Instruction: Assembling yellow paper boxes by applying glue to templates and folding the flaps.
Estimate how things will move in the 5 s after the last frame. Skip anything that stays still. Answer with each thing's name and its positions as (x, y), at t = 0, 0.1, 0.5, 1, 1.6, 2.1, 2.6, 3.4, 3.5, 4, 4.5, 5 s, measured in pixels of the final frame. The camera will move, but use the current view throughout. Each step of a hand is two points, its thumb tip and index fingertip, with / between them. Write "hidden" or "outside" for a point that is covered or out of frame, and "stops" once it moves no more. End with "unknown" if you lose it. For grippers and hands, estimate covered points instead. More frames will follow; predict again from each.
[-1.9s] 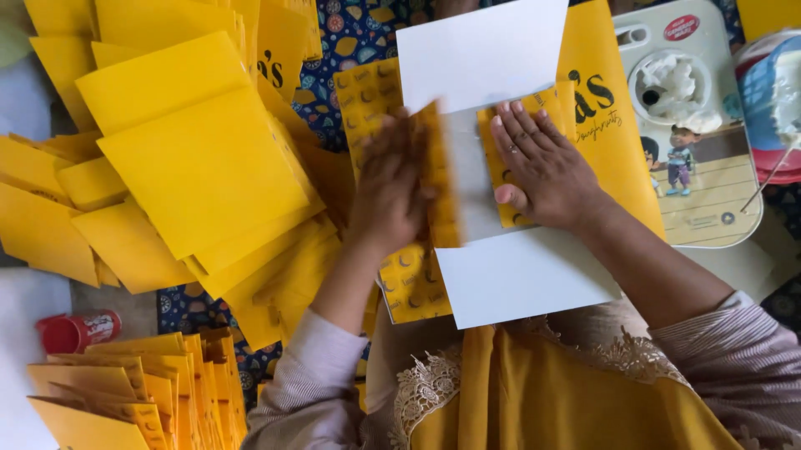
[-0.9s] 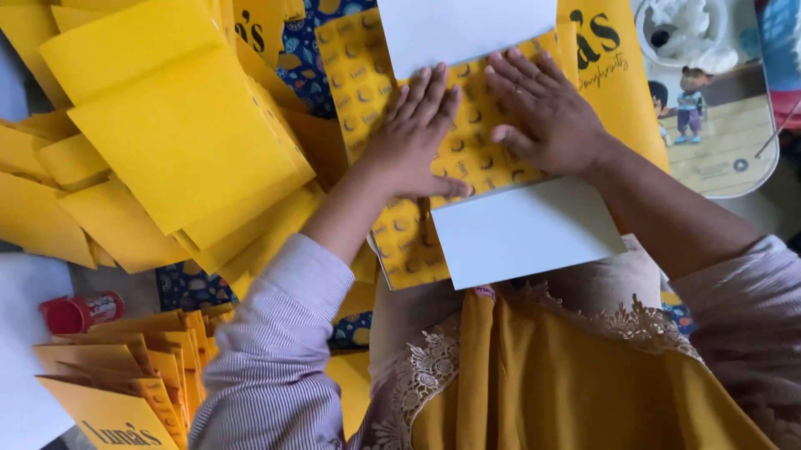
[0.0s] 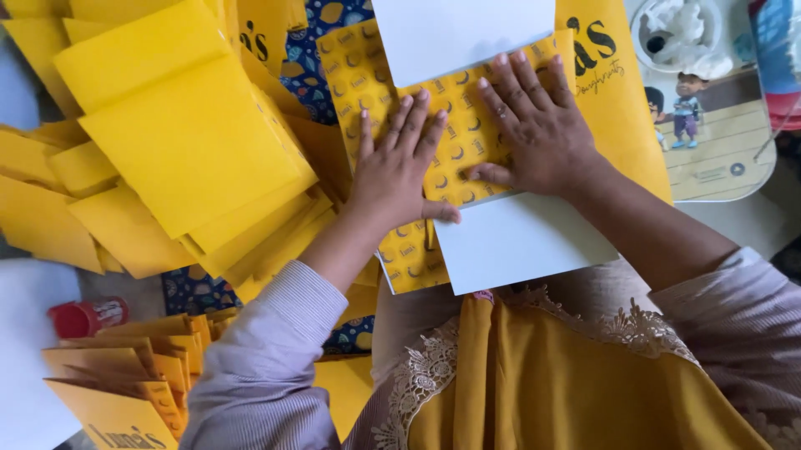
yellow paper box template with white flaps: (491, 131) (494, 129) (487, 133) (489, 134) (498, 134) (497, 152) (508, 164) (516, 183) (514, 182) (518, 181) stops
thin glue brush: (776, 131) (776, 131) (776, 131) (776, 131) (776, 131) (776, 131) (776, 131) outside outside outside outside outside
left hand: (468, 217)/(442, 109) (470, 214)/(445, 107) (467, 174)/(441, 112) (468, 192)/(445, 95) (453, 228)/(429, 111) (467, 194)/(432, 121) (532, 141)/(528, 91) (543, 160)/(523, 108) (540, 159)/(520, 108) (539, 159)/(526, 103) (544, 158)/(529, 103) (546, 156)/(531, 103)
right hand: (471, 175)/(485, 81) (472, 173)/(486, 79) (473, 153)/(507, 64) (487, 142)/(527, 58) (494, 145)/(531, 60) (512, 141)/(540, 73) (518, 169)/(549, 104) outside outside outside outside outside

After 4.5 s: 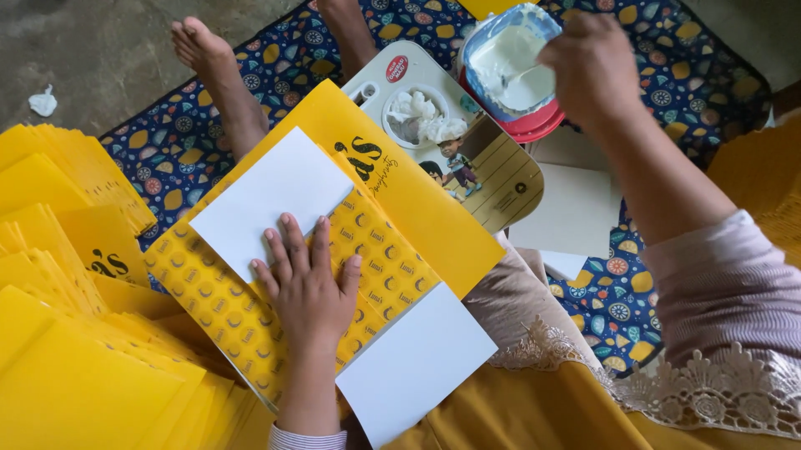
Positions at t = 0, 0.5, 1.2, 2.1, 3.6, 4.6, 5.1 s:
yellow paper box template with white flaps: (350, 281) (352, 281) (333, 283) stops
thin glue brush: (526, 72) (525, 77) (353, 181) hidden hidden (544, 23) (341, 195)
left hand: (355, 256)/(321, 219) (356, 253)/(323, 217) (348, 254)/(312, 219) (359, 261)/(355, 227) (389, 257)/(373, 208) (388, 258)/(372, 210) (378, 261)/(353, 226)
right hand: (553, 48)/(538, 48) (554, 57)/(544, 60) (381, 182)/(373, 183) (485, 130)/(471, 121) (530, 38)/(526, 38) (567, 17)/(555, 28) (366, 191)/(357, 195)

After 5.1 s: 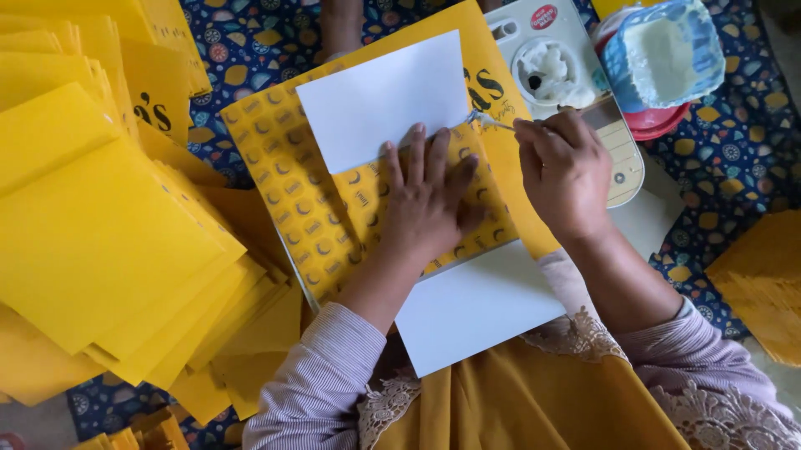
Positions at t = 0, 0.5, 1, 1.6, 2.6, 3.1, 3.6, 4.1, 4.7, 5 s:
thin glue brush: (496, 122) (478, 120) (455, 65) (412, 50) (307, 108) (325, 166) (304, 97) (361, 70) (465, 26) (477, 119)
left hand: (486, 204)/(473, 161) (487, 205)/(473, 157) (488, 207)/(469, 155) (482, 204)/(460, 153) (484, 205)/(464, 149) (482, 200)/(459, 147) (488, 205)/(468, 143) (487, 204)/(470, 156) (487, 205)/(464, 160) (486, 205)/(463, 157)
right hand: (530, 128)/(519, 128) (506, 127)/(500, 123) (487, 73)/(478, 66) (445, 42)/(436, 41) (333, 98)/(324, 96) (342, 155)/(352, 162) (323, 78)/(320, 81) (386, 37)/(369, 39) (496, 0)/outside (512, 128)/(503, 121)

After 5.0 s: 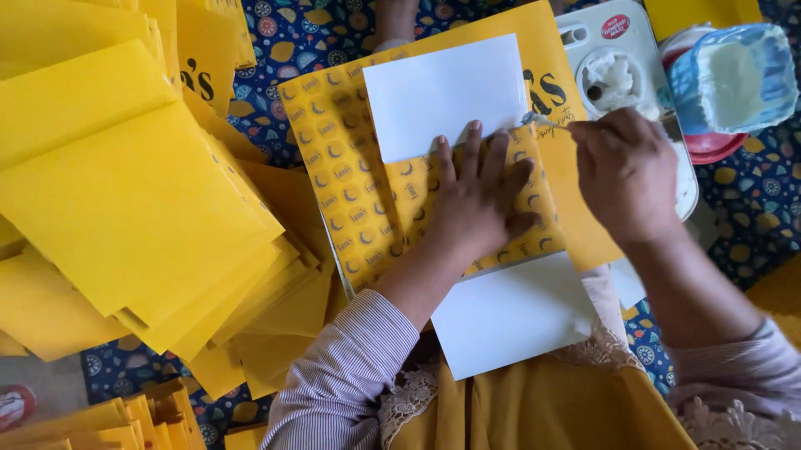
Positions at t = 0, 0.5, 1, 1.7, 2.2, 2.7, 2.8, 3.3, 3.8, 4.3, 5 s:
yellow paper box template with white flaps: (473, 202) (474, 205) (478, 202) (480, 207) (482, 209) (479, 202) (478, 199) (474, 197) (472, 206) (464, 218) (467, 212)
thin glue brush: (549, 124) (525, 66) (552, 108) (497, 51) (393, 77) (384, 107) (387, 121) (387, 124) (406, 24) (714, 156) (714, 162)
left hand: (540, 213)/(525, 161) (529, 217)/(522, 161) (542, 214)/(524, 164) (541, 215)/(520, 163) (537, 215)/(525, 161) (539, 211)/(525, 147) (535, 211)/(521, 157) (532, 211)/(513, 153) (532, 214)/(523, 152) (525, 220)/(518, 167) (515, 230)/(501, 178)
right hand: (586, 138)/(577, 130) (558, 77)/(550, 71) (588, 118)/(579, 113) (539, 28)/(529, 34) (420, 55)/(411, 55) (426, 96)/(407, 88) (428, 115)/(410, 109) (419, 109)/(406, 100) (449, 41)/(438, 26) (714, 177)/(728, 171) (685, 190)/(704, 191)

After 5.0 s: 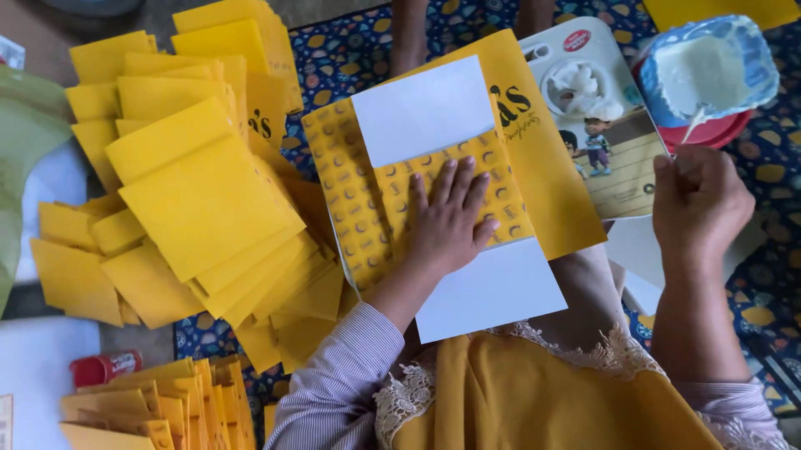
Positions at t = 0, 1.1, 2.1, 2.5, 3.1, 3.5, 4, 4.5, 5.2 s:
thin glue brush: (690, 130) hidden hidden hidden hidden hidden hidden hidden (660, 140)
left hand: (496, 216)/(483, 172) (478, 227)/(463, 208) (407, 173)/(396, 133) (413, 183)/(403, 142) (408, 186)/(367, 155) (396, 192)/(372, 152) (393, 191)/(363, 154) (402, 199)/(365, 155) (425, 203)/(384, 159)
right hand: (668, 162)/(685, 159) (425, 136)/(444, 133) (428, 197)/(417, 157) (400, 201)/(404, 138) (448, 185)/(470, 129) (455, 175)/(479, 126) (486, 151)/(489, 116) (442, 183)/(458, 124) (425, 211)/(437, 135)

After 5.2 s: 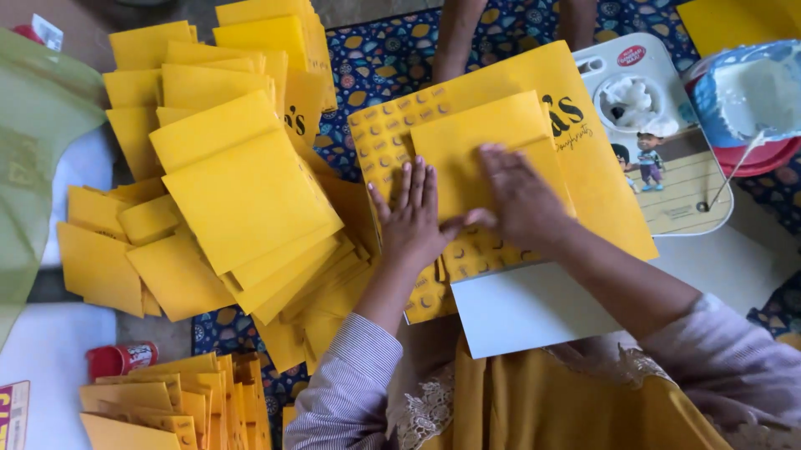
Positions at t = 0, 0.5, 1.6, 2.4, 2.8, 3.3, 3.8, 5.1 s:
yellow paper box template with white flaps: (503, 212) (493, 198) (498, 189) (491, 179) stops
thin glue brush: (735, 171) (735, 171) (735, 171) (757, 186) (781, 183) outside outside (770, 154)
left hand: (468, 215)/(428, 168) (450, 206)/(413, 159) (470, 196)/(466, 146) (526, 206)/(508, 147) (530, 225)/(505, 148) stops
right hand: (467, 223)/(485, 147) (478, 186)/(507, 126) (688, 134)/(667, 83) (736, 212)/(745, 220) (769, 215)/(775, 214) outside outside outside

